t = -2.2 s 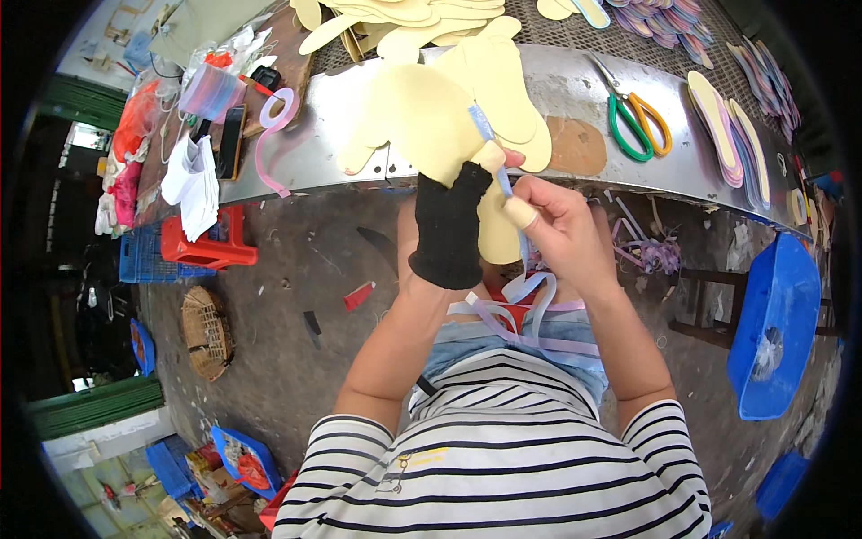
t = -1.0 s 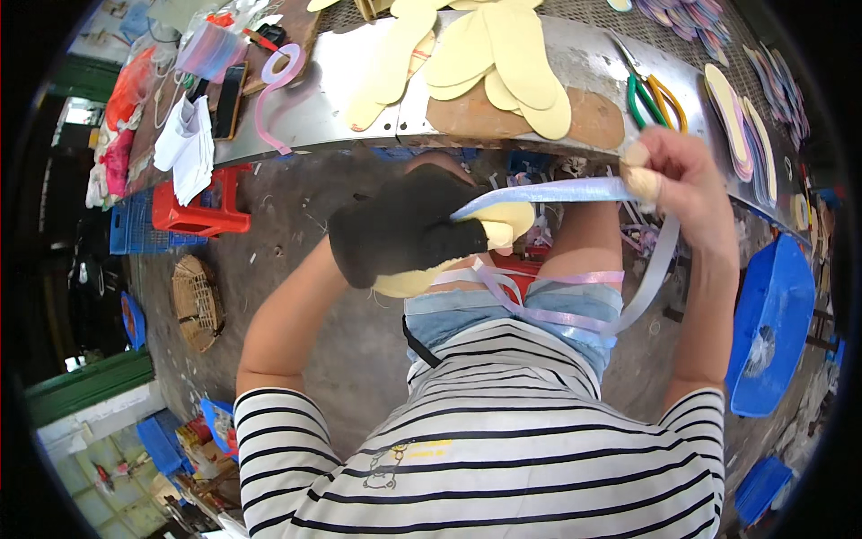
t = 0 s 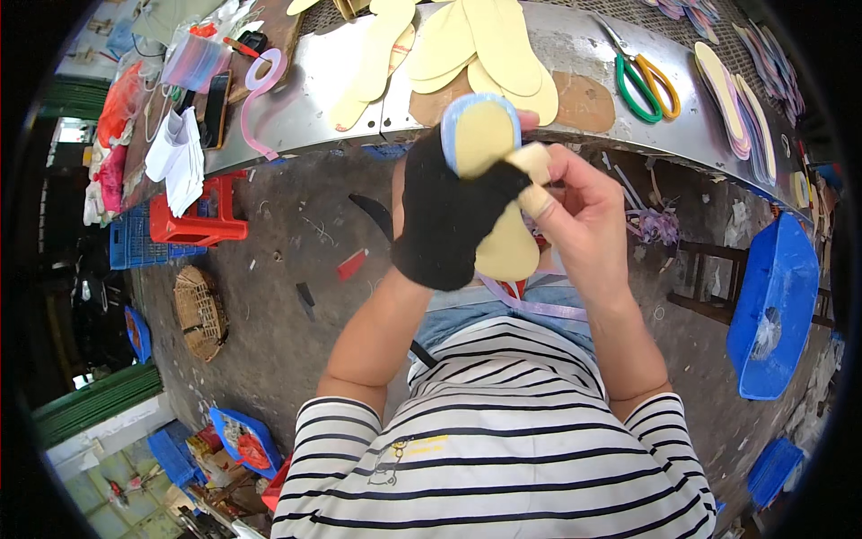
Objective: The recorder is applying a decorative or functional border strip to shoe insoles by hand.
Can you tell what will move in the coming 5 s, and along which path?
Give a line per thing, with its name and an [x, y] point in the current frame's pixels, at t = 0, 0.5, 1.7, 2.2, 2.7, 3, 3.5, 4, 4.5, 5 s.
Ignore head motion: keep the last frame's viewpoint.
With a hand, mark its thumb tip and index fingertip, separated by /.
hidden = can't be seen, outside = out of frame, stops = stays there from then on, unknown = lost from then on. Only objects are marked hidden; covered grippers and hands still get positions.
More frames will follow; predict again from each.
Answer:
yellow insole: [496, 195] [462, 120] [495, 229] [478, 195] [494, 179] [501, 157] [527, 152] [547, 191] [551, 209] [566, 239]
green and yellow scissors: [637, 75] [637, 75] [636, 75] [576, 253] [632, 135] [630, 94] stops
light blue border strip: [528, 182] [493, 118] [527, 231] [515, 174] [571, 248] [586, 246] [579, 241] [595, 223] [501, 183] [539, 204]
left hand: [525, 150]/[516, 117] [467, 118]/[476, 95] [457, 188]/[483, 192] [460, 151]/[485, 151] [510, 163]/[516, 158] [526, 156]/[523, 149] [539, 166]/[535, 161] [534, 119]/[541, 129] [523, 106]/[548, 114] [547, 148]/[546, 153]
right hand: [519, 190]/[520, 187] [493, 118]/[491, 118] [648, 95]/[652, 92] [559, 286]/[588, 259] [628, 154]/[663, 160] [554, 186]/[567, 196] [554, 201]/[567, 202] [564, 137]/[571, 151] [551, 184]/[550, 189] [575, 144]/[568, 159]

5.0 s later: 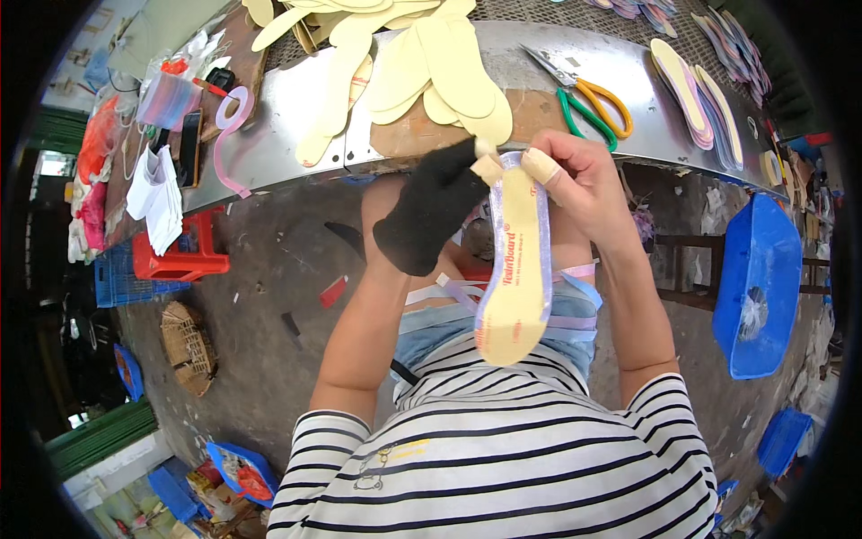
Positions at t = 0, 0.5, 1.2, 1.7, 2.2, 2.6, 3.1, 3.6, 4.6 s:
yellow insole: [517, 259] [493, 219] [500, 200] [711, 88] [679, 86] stops
yellow insole: [334, 97] [334, 97] [334, 97] [334, 97] [334, 97] [334, 97] [319, 53] [440, 57] [439, 153]
yellow insole: [361, 81] [361, 81] [361, 81] [361, 81] [361, 81] [361, 81] [327, 62] [465, 92] [361, 57]
light blue border strip: [495, 225] [533, 242] [524, 223] [519, 212] [510, 222] [503, 186] [512, 186] [525, 209] [510, 125]
left hand: [497, 170]/[498, 175] [484, 169]/[490, 166] [478, 187]/[489, 185] [454, 180]/[475, 165] [496, 170]/[513, 178] [423, 149]/[419, 133] [320, 48]/[302, 48] [429, 85]/[414, 57] [431, 154]/[419, 122]
right hand: [525, 163]/[521, 178] [517, 182]/[519, 203] [532, 211]/[530, 213] [724, 118]/[728, 105] [613, 152]/[600, 147] [527, 141]/[513, 134] [511, 185]/[508, 186] [491, 100]/[486, 94] [514, 129]/[502, 117]

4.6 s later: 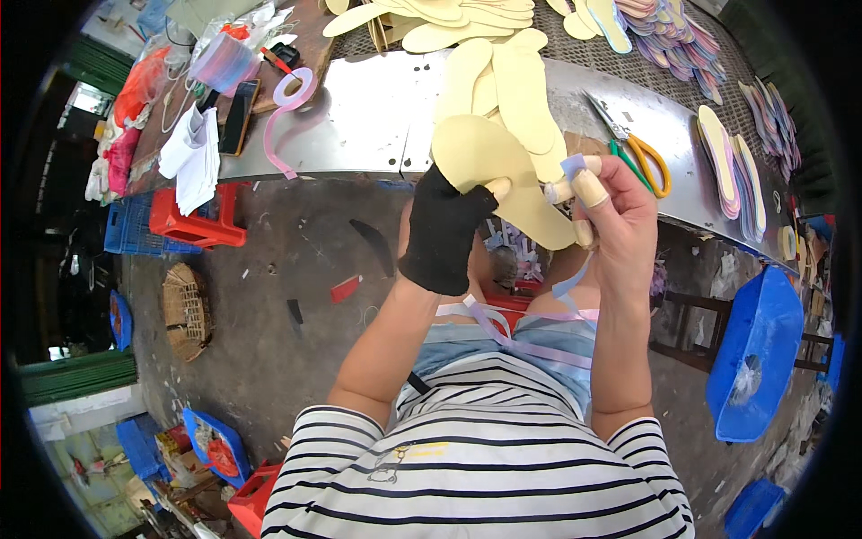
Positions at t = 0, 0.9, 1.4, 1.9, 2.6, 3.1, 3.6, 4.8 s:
yellow insole: [502, 182] [523, 184] [504, 190] [507, 193] [446, 166] [455, 165] [467, 166] [509, 180]
light blue border strip: [576, 172] [558, 165] [553, 196] [536, 180] [512, 198] [520, 202] [521, 220] [548, 243]
left hand: [499, 182]/[490, 149] [526, 204]/[513, 156] [531, 152]/[532, 138] [533, 140]/[533, 125] [460, 139]/[478, 134] [469, 139]/[489, 134] [503, 161]/[503, 144] [534, 216]/[526, 177]
right hand: [580, 177]/[570, 163] [563, 173]/[573, 164] [553, 181]/[545, 175] [536, 199]/[538, 200] [535, 208]/[526, 211] [545, 219]/[538, 221] [523, 232]/[526, 235] [543, 181]/[540, 176]

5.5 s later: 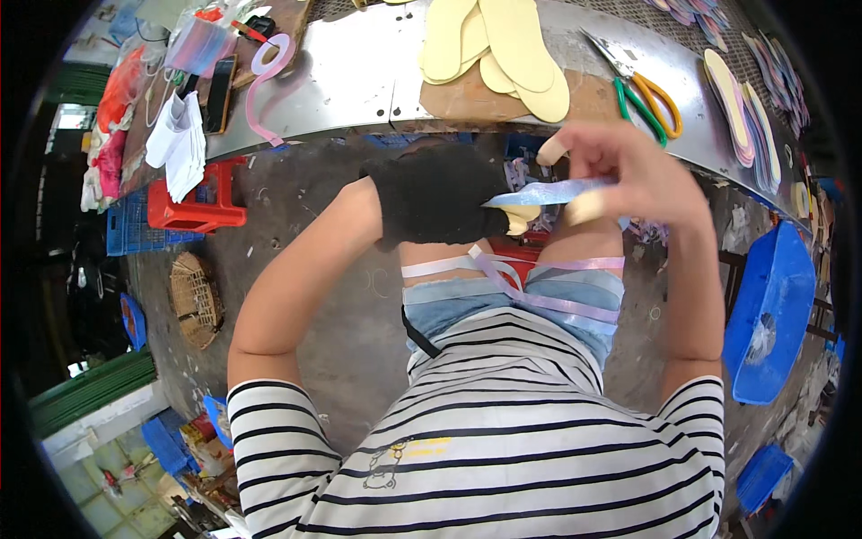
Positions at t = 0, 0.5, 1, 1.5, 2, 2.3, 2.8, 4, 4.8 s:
yellow insole: [505, 216] [464, 240] [495, 204] [480, 166] [413, 130] [447, 147] [451, 173] [476, 145] [549, 211]
green and yellow scissors: [638, 92] [638, 92] [638, 92] [638, 92] [638, 92] [638, 92] [631, 88] [625, 106] [625, 106]
light blue border strip: [555, 193] [562, 192] [525, 173] [505, 137] [493, 137] [510, 188] [531, 173] hidden [608, 199]
left hand: [496, 224]/[481, 208] [496, 228]/[517, 207] [509, 151]/[496, 93] [492, 91]/[492, 82] [439, 102]/[464, 104] [478, 145]/[479, 147] [429, 126]/[457, 130] [500, 132]/[498, 127] [548, 168]/[544, 150]
right hand: [567, 198]/[566, 173] [617, 206]/[620, 189] [524, 203]/[531, 191] [518, 170]/[520, 168] [515, 138]/[511, 141] [522, 161]/[521, 166] [651, 119]/[656, 105] [550, 154]/[557, 166] [550, 109]/[569, 123]

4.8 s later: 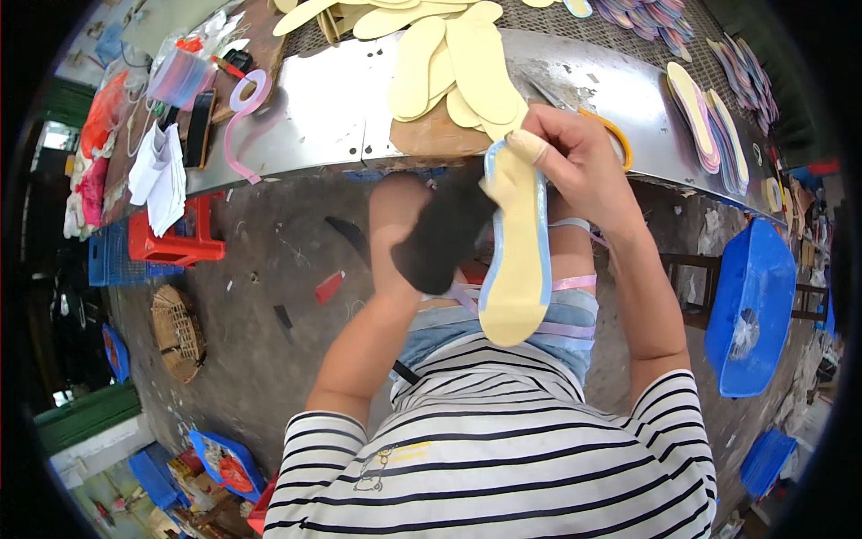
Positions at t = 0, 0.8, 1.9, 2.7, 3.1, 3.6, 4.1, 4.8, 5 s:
yellow insole: [516, 240] [489, 228] [489, 210] [513, 114] [532, 113] [690, 102] [695, 109] stops
light blue border strip: [572, 224] hidden [525, 183] hidden hidden [533, 195] [524, 176] [518, 199] [521, 182]
left hand: [514, 198]/[511, 181] [500, 133]/[504, 129] [449, 123]/[465, 126] [523, 202]/[517, 217] [532, 204]/[532, 209] [481, 165]/[501, 169] [447, 144]/[472, 142] [468, 176]/[473, 178] [425, 70]/[388, 54]
right hand: [514, 143]/[533, 155] [510, 199]/[517, 208] [509, 212]/[507, 223] [533, 141]/[528, 140] [553, 159]/[542, 152] [703, 125]/[701, 118] [600, 155]/[598, 129] [556, 178]/[535, 167] [521, 164]/[518, 163]

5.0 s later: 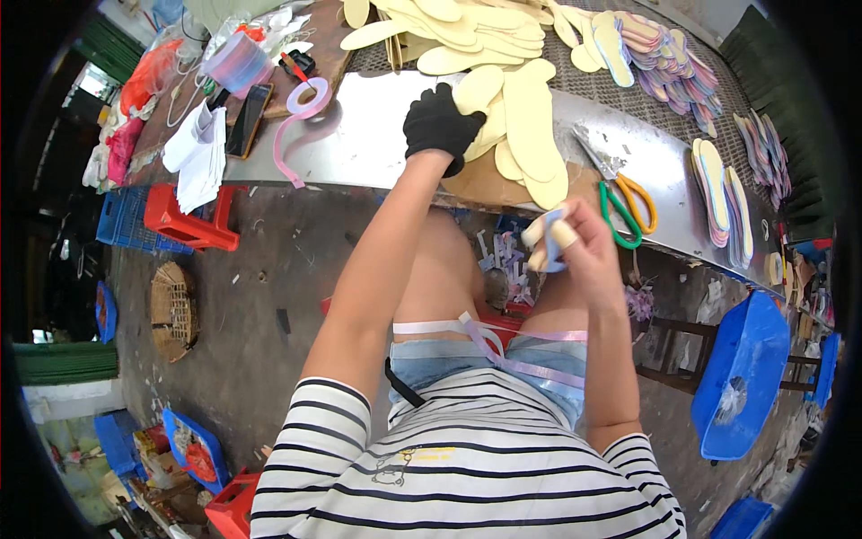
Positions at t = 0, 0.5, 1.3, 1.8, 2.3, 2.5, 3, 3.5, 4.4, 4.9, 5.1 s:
yellow insole: [471, 100] [488, 144] [518, 217] [518, 221] [504, 212] [508, 214] [502, 165] [443, 161] [489, 172] [509, 191] [529, 207]
light blue border strip: [552, 240] [553, 210] [560, 203] [552, 200] [537, 195] [535, 195] [537, 150] [494, 197] [519, 219] [524, 270] [545, 280]
left hand: [477, 118]/[445, 95] [495, 159]/[488, 137] [524, 216]/[516, 183] [530, 221]/[521, 185] [518, 170]/[524, 153] [519, 175]/[524, 153] [509, 185]/[512, 150] [460, 146]/[473, 129] [519, 175]/[517, 174] [529, 216]/[523, 186] [544, 254]/[541, 219]
right hand: [555, 224]/[552, 222] [556, 217]/[549, 214] [564, 209]/[561, 198] [562, 210]/[568, 207] [559, 203]/[551, 198] [550, 218]/[555, 214] [531, 181]/[529, 184] [525, 223]/[520, 226] [515, 244]/[522, 242] [549, 216]/[548, 223] [562, 192]/[564, 209]

